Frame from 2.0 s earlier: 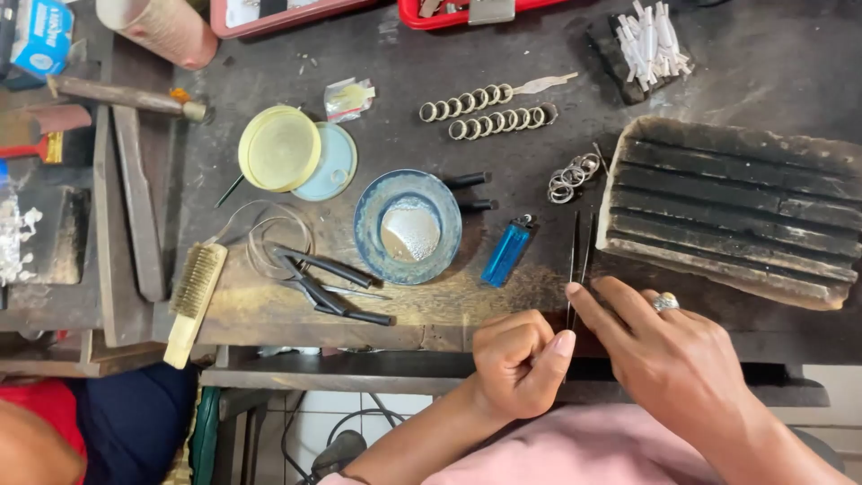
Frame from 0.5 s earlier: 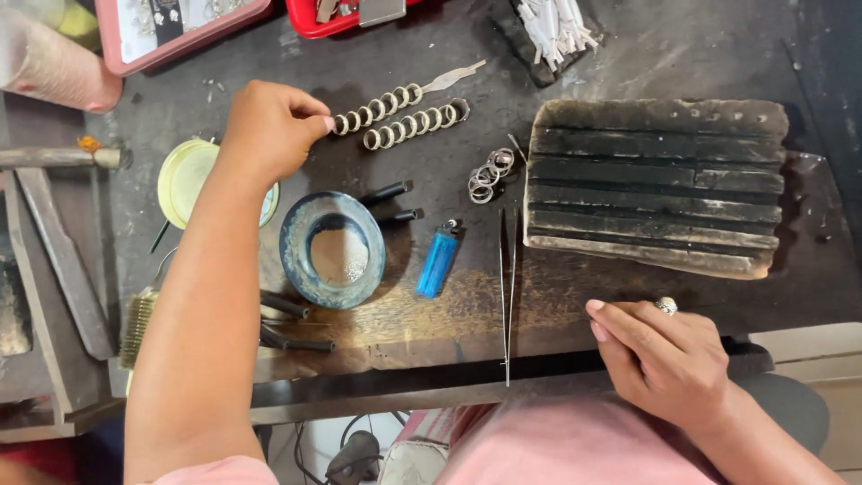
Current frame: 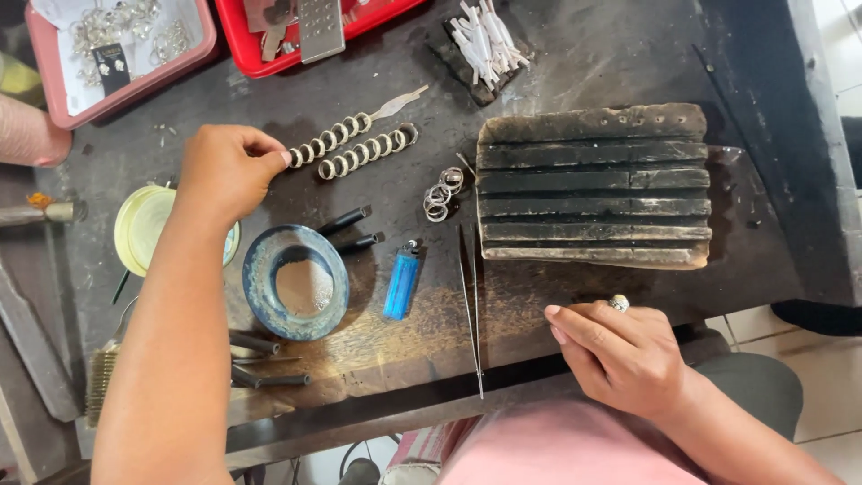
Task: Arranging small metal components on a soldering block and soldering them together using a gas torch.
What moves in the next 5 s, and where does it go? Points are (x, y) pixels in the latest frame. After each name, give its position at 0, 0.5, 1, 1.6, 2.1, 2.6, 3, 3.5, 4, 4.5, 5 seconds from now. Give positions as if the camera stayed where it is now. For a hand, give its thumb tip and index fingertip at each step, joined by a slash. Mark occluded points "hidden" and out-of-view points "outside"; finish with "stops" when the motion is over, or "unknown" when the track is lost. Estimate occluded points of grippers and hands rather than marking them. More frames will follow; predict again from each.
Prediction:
silver ring: (294, 158) (293, 157) (334, 223) (476, 275) (471, 281) (485, 272) (509, 185) (483, 171) (487, 169) stops
left hand: (283, 156)/(289, 162) (283, 156)/(287, 162) (327, 218)/(324, 214) (468, 270)/(467, 274) (462, 280)/(454, 278) (445, 284)/(450, 270) (439, 293)/(442, 282) (452, 304)/(451, 304) (456, 303)/(452, 306) (455, 301)/(456, 305) (461, 303)/(460, 303)
right hand: (564, 322)/(554, 311) (566, 320)/(558, 311) (565, 317)/(558, 305) (545, 322)/(543, 310) (487, 300)/(493, 274) (493, 280)/(498, 272) (527, 187)/(522, 180) (493, 176)/(498, 161) (499, 173)/(503, 159) (497, 178)/(504, 161) (509, 172)/(508, 151)

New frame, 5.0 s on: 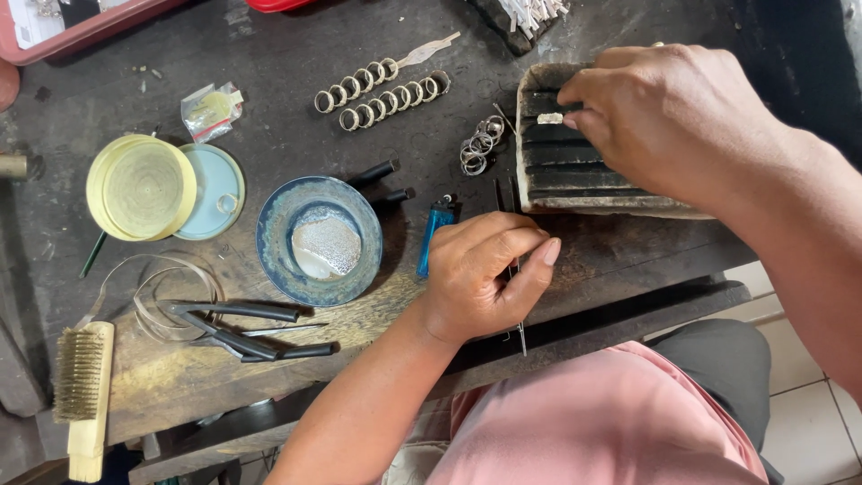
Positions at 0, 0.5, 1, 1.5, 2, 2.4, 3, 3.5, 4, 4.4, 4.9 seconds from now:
silver ring: (325, 101) (325, 101) (325, 101) (325, 101) (325, 101) (325, 101) (325, 101) (325, 101) (324, 104) (335, 97) (551, 208)
left hand: (552, 242)/(546, 245) (551, 241)/(545, 243) (549, 242)/(543, 245) (551, 242)/(545, 245) (552, 237)/(549, 242) (546, 243)/(540, 243) (318, 88)/(317, 87) (326, 89)/(325, 92) (322, 97)/(326, 102) (342, 85)/(347, 81) (559, 208)/(550, 199)
right hand: (574, 117)/(569, 98) (559, 119)/(568, 116) (558, 124)/(577, 121) (557, 129)/(577, 121) (606, 192)/(605, 169) (608, 275)/(602, 264) (621, 277)/(612, 268) (624, 271)/(614, 261) (629, 275)/(622, 259) (633, 273)/(625, 256) (618, 272)/(607, 274)

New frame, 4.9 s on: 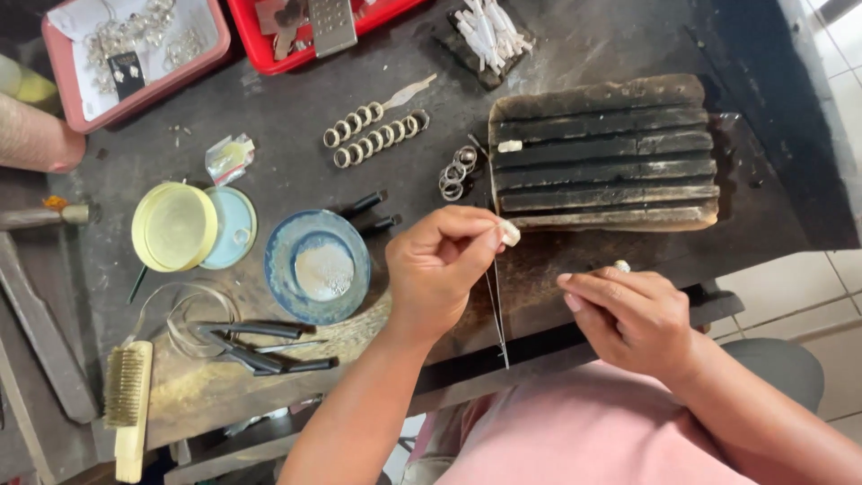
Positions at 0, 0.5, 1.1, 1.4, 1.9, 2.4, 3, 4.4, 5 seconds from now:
silver ring: (508, 233) (520, 244) (523, 243) (566, 152) (544, 142) stops
left hand: (504, 235)/(495, 227) (510, 243)/(503, 249) (513, 255)/(505, 245) (492, 253)/(494, 247) (489, 249)/(491, 252) (491, 247)/(491, 252) (490, 248)/(492, 256) (295, 153)/(304, 164) (330, 157)/(326, 171)
right hand: (570, 291)/(562, 293) (556, 274)/(559, 253) (536, 251)/(536, 239) (582, 155)/(582, 150) (559, 143)/(556, 134) (552, 146)/(550, 135) (551, 150)/(550, 137) (573, 298)/(566, 285) (571, 294)/(563, 283)

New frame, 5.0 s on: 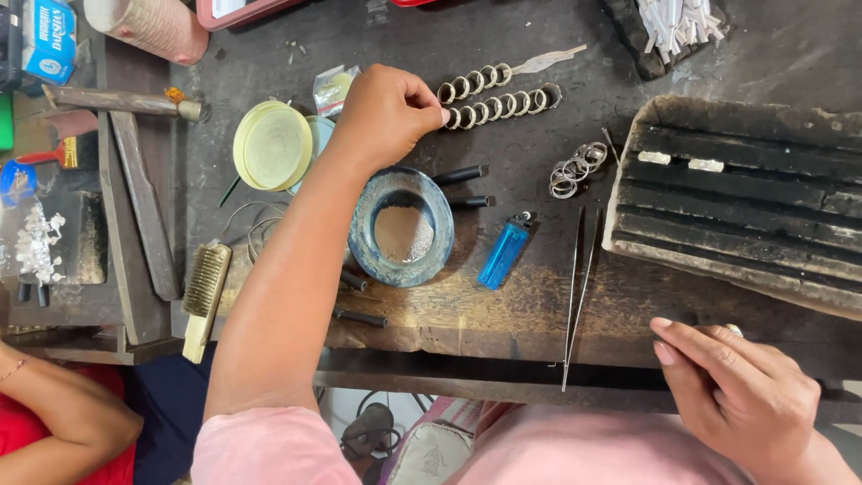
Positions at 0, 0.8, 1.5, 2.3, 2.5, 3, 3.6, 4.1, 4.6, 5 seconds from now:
silver ring: (451, 119) (459, 133) (613, 244) (693, 227) (770, 177) (752, 168) stops
left hand: (444, 115)/(436, 129) (447, 137)/(455, 141) (601, 243)/(588, 254) (591, 244)/(597, 249) (588, 245)/(590, 252) (589, 244)/(588, 252) (591, 245)/(590, 253) (578, 242)/(586, 247) (416, 81)/(421, 83) (435, 87)/(436, 97)
right hand: (670, 340)/(664, 325) (670, 346)/(663, 328) (655, 299)/(666, 275) (695, 243)/(712, 228) (795, 182)/(792, 170) (770, 173)/(767, 163) (771, 179)/(773, 160) (677, 330)/(678, 306) (657, 336)/(652, 323) (657, 334)/(652, 320)

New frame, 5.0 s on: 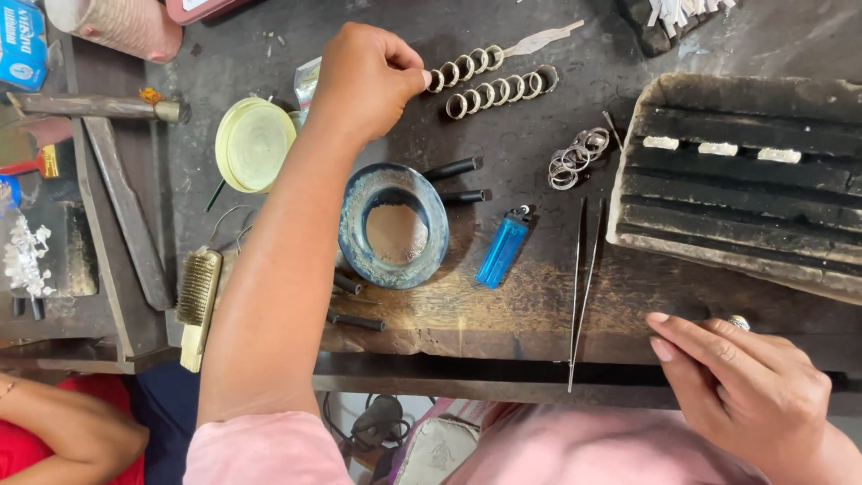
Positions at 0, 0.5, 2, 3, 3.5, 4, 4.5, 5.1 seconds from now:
silver ring: (434, 81) (433, 80) (640, 267) (836, 158) stops
left hand: (421, 77)/(422, 89) (408, 80)/(423, 92) (623, 264)/(620, 260) (611, 255)/(625, 253) (615, 257)/(628, 255) stops
right hand: (666, 334)/(661, 320) (669, 336)/(661, 320) (653, 289)/(666, 257) outside outside/(855, 154) (860, 170)/(853, 159) (861, 171)/(852, 158) (857, 174)/outside

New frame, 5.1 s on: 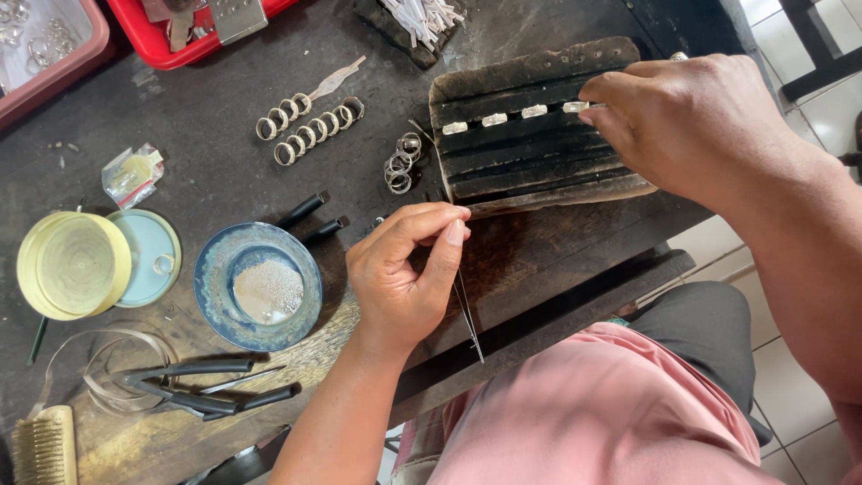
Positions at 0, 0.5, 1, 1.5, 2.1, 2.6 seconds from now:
left hand: (456, 222)/(465, 221) (457, 220)/(468, 217) (457, 223)/(465, 217) (458, 222)/(466, 216) (458, 222)/(468, 219) (478, 272)/(479, 269)
right hand: (592, 109)/(593, 99) (617, 97)/(616, 85) (585, 110)/(589, 104) (587, 107)/(583, 99) (622, 91)/(619, 90) (555, 269)/(537, 250)

